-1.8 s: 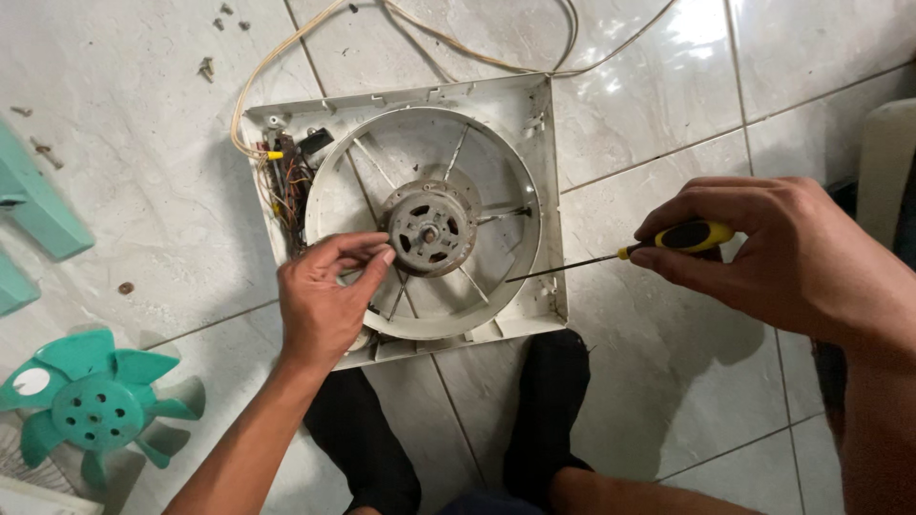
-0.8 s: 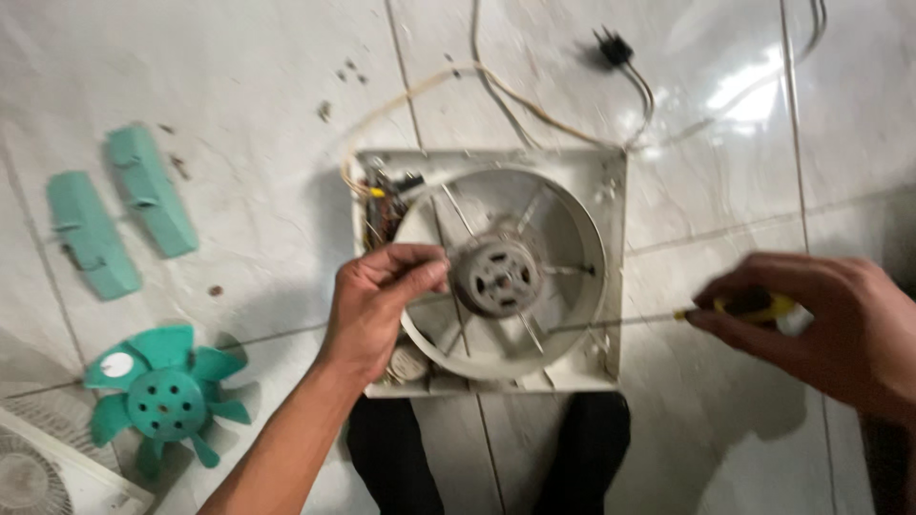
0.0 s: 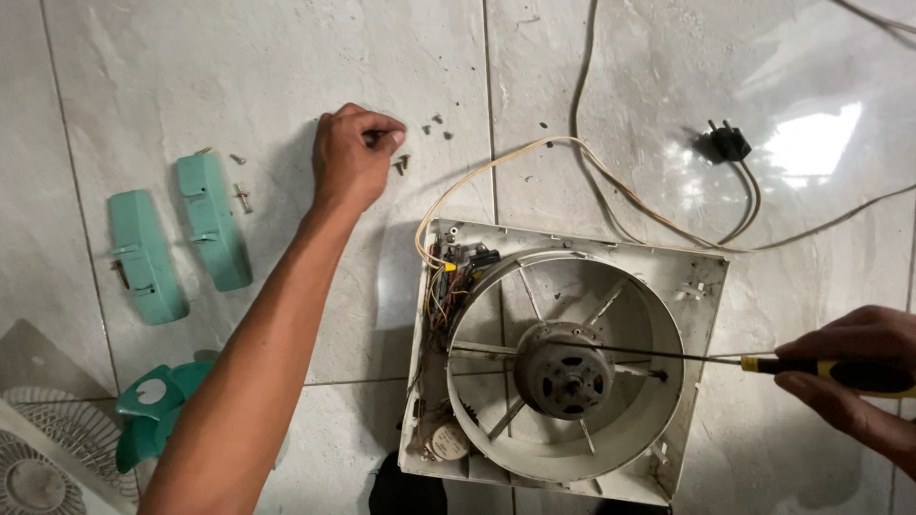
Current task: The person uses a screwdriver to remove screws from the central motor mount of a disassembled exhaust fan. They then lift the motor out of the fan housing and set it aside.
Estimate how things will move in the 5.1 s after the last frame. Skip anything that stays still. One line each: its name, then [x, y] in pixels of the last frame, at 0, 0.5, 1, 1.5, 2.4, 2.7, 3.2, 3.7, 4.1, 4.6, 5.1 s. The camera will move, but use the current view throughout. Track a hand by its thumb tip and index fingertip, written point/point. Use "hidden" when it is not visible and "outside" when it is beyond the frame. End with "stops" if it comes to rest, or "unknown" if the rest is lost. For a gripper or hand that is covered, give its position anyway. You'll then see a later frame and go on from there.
yellow and black screwdriver: [780, 366] [855, 409] outside outside outside outside outside outside outside outside outside
white square fan housing with motor: [558, 360] [531, 374] [518, 364] [537, 359] [546, 395] [555, 385] [546, 376] stops
left hand: [401, 137]/[398, 134] [390, 374]/[366, 359] [401, 426]/[396, 415] [440, 474]/[388, 485] [529, 471]/[563, 374] [529, 451]/[526, 377] [518, 445]/[522, 413] [522, 460]/[541, 424] [519, 462]/[540, 427] [521, 465]/[542, 433] [524, 456]/[538, 422]
right hand: [776, 378]/[790, 357] [827, 415]/[838, 400] outside outside outside outside outside outside outside outside outside

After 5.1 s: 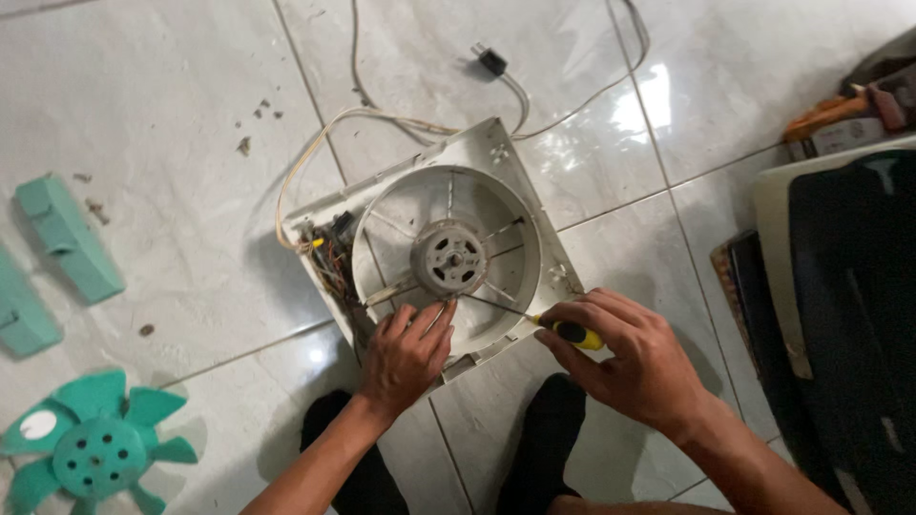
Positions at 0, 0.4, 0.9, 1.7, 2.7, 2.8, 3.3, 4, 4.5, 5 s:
yellow and black screwdriver: [551, 325] [545, 331] [544, 334] [495, 309] hidden hidden hidden [507, 341] [497, 346] hidden
white square fan housing with motor: [437, 253] [437, 253] [437, 253] [458, 280] [449, 280] [448, 279] [459, 292] [468, 289] [467, 287] [456, 284]
left hand: [450, 335]/[452, 303] [446, 335]/[457, 299] [445, 336]/[455, 300] [417, 324]/[460, 310] [450, 312]/[442, 305] [449, 311]/[448, 305] [464, 320]/[457, 321] [472, 323]/[468, 312] [466, 333]/[459, 330] [459, 320]/[456, 313]
right hand: [540, 345]/[545, 324] [538, 352]/[545, 331] [534, 352]/[537, 332] [493, 320]/[514, 316] [455, 316]/[480, 292] [464, 309]/[480, 291] [538, 305]/[539, 304] [445, 333]/[497, 351] [458, 387]/[470, 387] [494, 349]/[503, 349]

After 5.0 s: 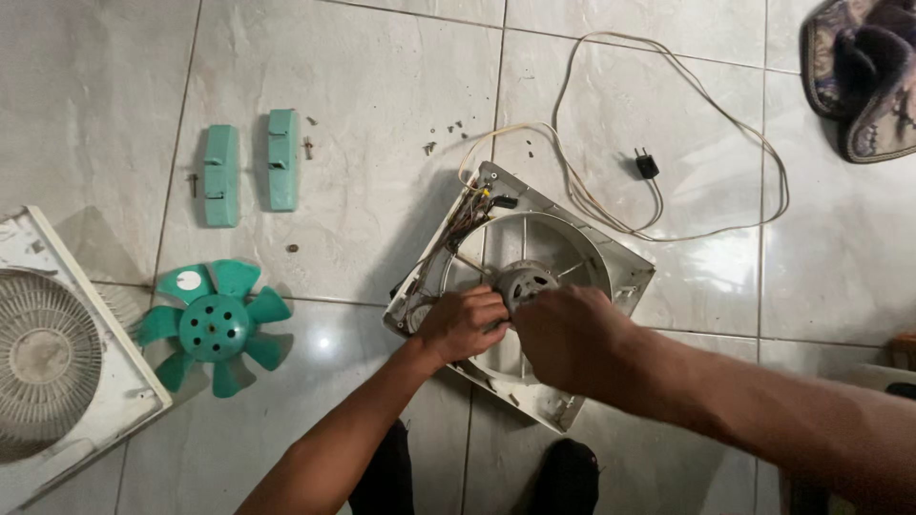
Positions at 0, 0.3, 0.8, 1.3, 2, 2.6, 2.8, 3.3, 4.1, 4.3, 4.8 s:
left hand: [506, 326]/[506, 318] [507, 326]/[502, 320] [512, 320]/[500, 317] [510, 326]/[509, 317] [502, 326]/[504, 315] [501, 337]/[498, 325] [493, 327]/[490, 319] [499, 324]/[499, 321] [484, 320]/[496, 318] [493, 325]/[499, 315] [495, 328]/[503, 316]
right hand: [542, 346]/[548, 350] [571, 338]/[569, 339] [509, 318]/[519, 349] [505, 359]/[547, 375] [510, 366]/[541, 379] [537, 356]/[538, 356] [533, 360]/[538, 365] [531, 323]/[539, 318] [515, 331]/[519, 332] [542, 354]/[552, 358] [520, 326]/[519, 305]

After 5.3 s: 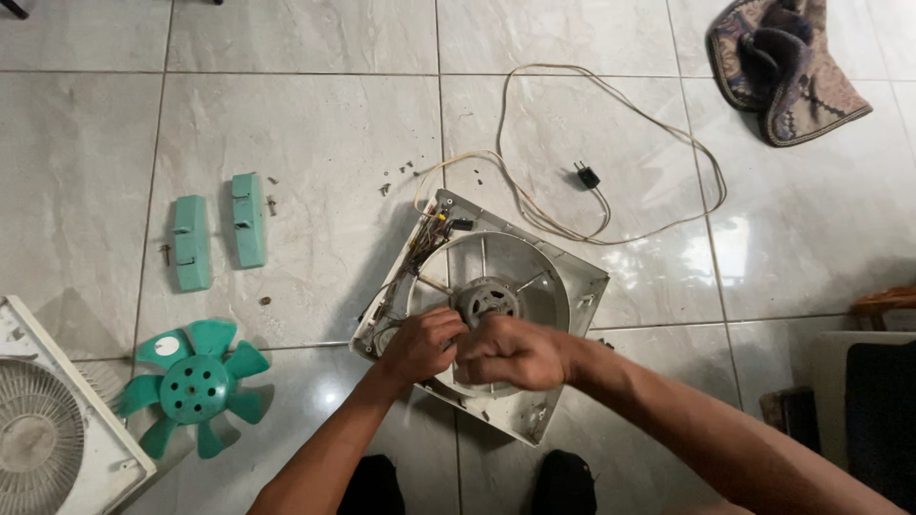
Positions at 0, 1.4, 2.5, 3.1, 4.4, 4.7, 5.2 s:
right hand: [466, 378]/[494, 377] [490, 335]/[496, 331] [447, 337]/[456, 322] [448, 333]/[466, 326] [483, 337]/[468, 320] [481, 370]/[502, 366] [474, 339]/[449, 328]

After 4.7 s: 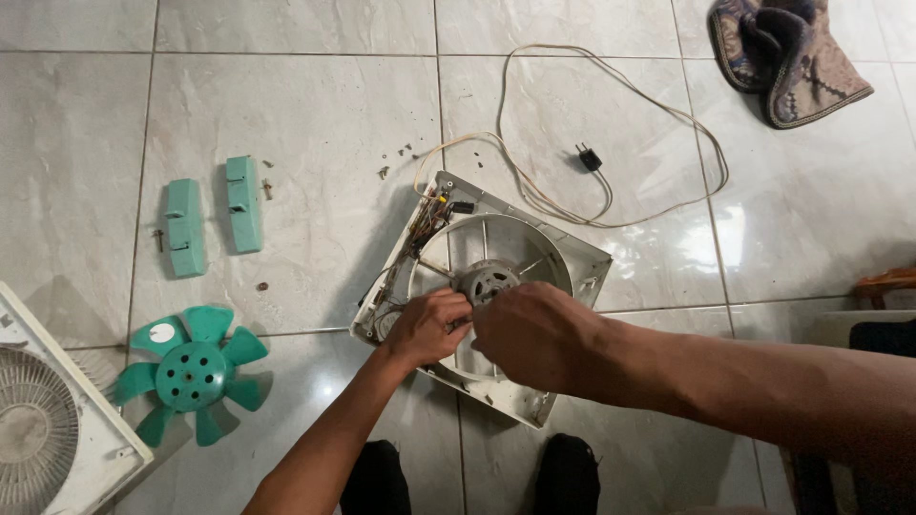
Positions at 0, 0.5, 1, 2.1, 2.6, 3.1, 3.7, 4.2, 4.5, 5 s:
yellow and black screwdriver: hidden hidden hidden hidden hidden hidden hidden [483, 330] [484, 352] hidden
right hand: [486, 354]/[507, 350] [481, 322]/[456, 311] [511, 326]/[509, 322] [486, 324]/[507, 314] [490, 320]/[486, 326] [500, 337]/[508, 332] [497, 331]/[487, 320] [510, 362]/[490, 342] [524, 383]/[505, 338] [497, 328]/[490, 326]

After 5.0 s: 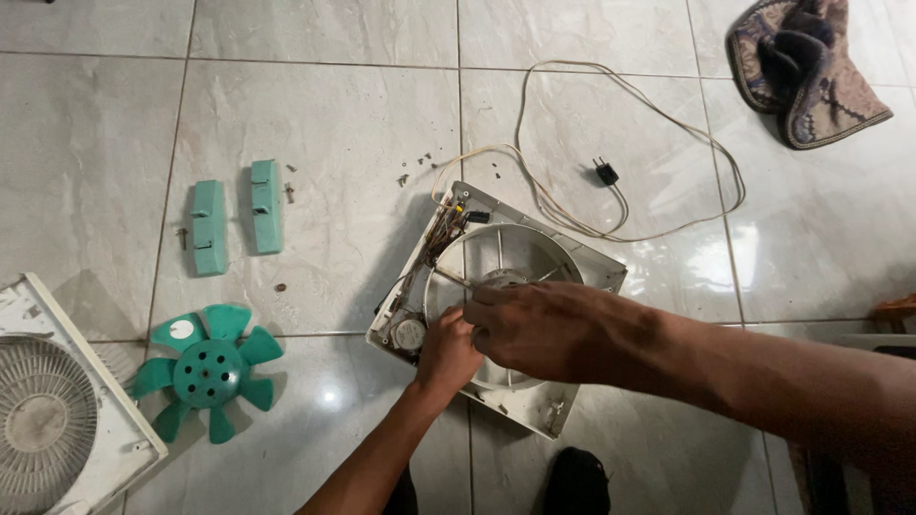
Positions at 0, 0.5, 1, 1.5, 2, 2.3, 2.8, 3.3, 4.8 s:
right hand: [512, 333]/[506, 331] [523, 336]/[528, 342] [516, 322]/[517, 307] [498, 336]/[487, 326] [512, 350]/[514, 345] [517, 327]/[498, 321] [485, 362]/[469, 309] [515, 343]/[506, 346] [505, 332]/[505, 319]

